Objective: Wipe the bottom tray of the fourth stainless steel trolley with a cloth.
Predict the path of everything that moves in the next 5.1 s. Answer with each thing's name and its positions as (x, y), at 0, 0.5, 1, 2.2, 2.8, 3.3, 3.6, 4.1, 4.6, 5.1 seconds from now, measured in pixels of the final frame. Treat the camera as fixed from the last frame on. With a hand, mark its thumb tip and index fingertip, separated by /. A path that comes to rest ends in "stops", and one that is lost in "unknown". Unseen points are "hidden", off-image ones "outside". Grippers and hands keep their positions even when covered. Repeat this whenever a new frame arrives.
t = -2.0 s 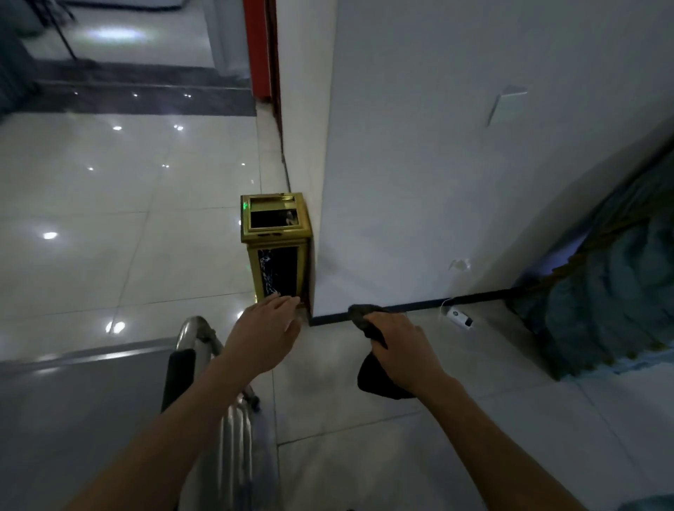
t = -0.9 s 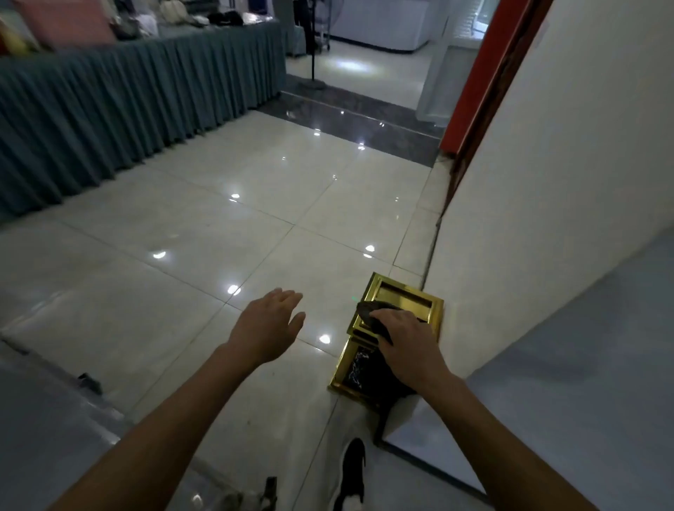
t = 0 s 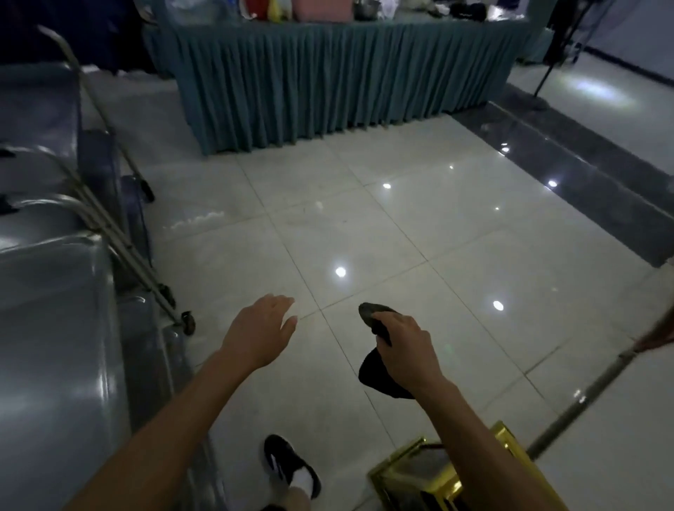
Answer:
dark cleaning cloth: (380, 353) (269, 258) (217, 236) (240, 367) (212, 419) (194, 437) (184, 442) (168, 451) (155, 409) (142, 376)
left hand: (293, 315)/(290, 293) (191, 255)/(184, 245) (154, 268)/(153, 274) (249, 404)/(237, 416) (222, 432)/(213, 439) (207, 453)/(197, 463) (198, 455)/(192, 463) (190, 452)/(183, 460) (178, 420)/(170, 427) (167, 386)/(157, 391)
right hand: (385, 334)/(373, 317) (267, 245)/(254, 236) (208, 229)/(192, 229) (235, 370)/(220, 381) (207, 422)/(196, 430) (195, 445)/(178, 452) (186, 454)/(167, 461) (167, 463)/(148, 472) (150, 421)/(131, 425) (136, 387)/(118, 387)

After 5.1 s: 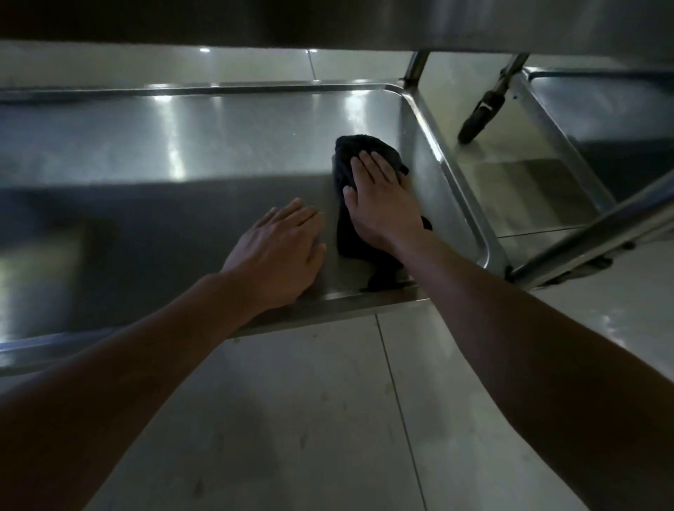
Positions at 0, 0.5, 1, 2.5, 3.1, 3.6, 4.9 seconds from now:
dark cleaning cloth: (373, 202) (424, 191) (449, 229) (92, 281) outside outside outside
left hand: (324, 240)/(321, 221) (383, 232)/(380, 205) (360, 259)/(362, 225) outside outside outside outside
right hand: (349, 185)/(358, 156) (406, 172)/(414, 145) (428, 215)/(436, 183) (39, 281)/(54, 234) outside outside outside

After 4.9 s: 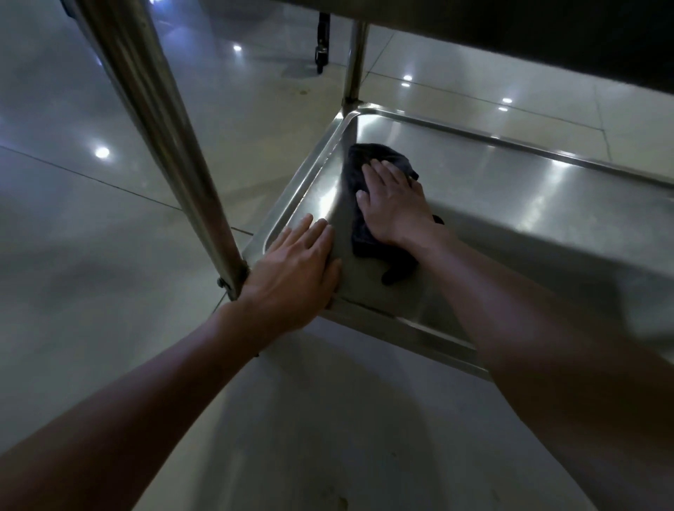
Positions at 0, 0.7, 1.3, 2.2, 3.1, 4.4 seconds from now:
dark cleaning cloth: (383, 202) (540, 254) outside outside outside (533, 352)
left hand: (342, 257)/(334, 221) (515, 297)/(500, 259) outside outside outside (432, 383)/(429, 325)
right hand: (362, 187)/(367, 162) (524, 236)/(528, 208) outside outside outside (509, 344)/(513, 302)

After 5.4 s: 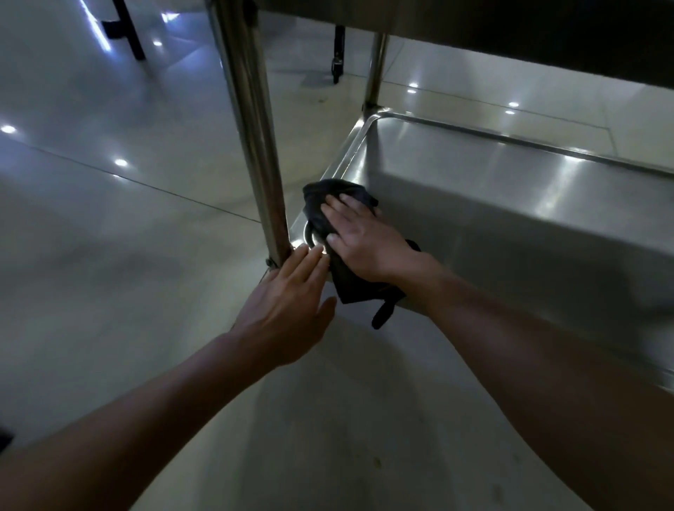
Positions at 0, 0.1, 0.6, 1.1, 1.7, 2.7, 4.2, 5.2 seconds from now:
dark cleaning cloth: (349, 241) (352, 232) (367, 196) (419, 199) (588, 261) outside hidden hidden
left hand: (337, 296)/(328, 248) (339, 295)/(331, 247) (352, 271)/(344, 238) (391, 252)/(378, 220) (552, 293)/(533, 263) outside unknown
right hand: (330, 230)/(323, 201) (332, 221)/(327, 193) (347, 184)/(348, 161) (400, 186)/(404, 164) (566, 242)/(573, 216) outside unknown

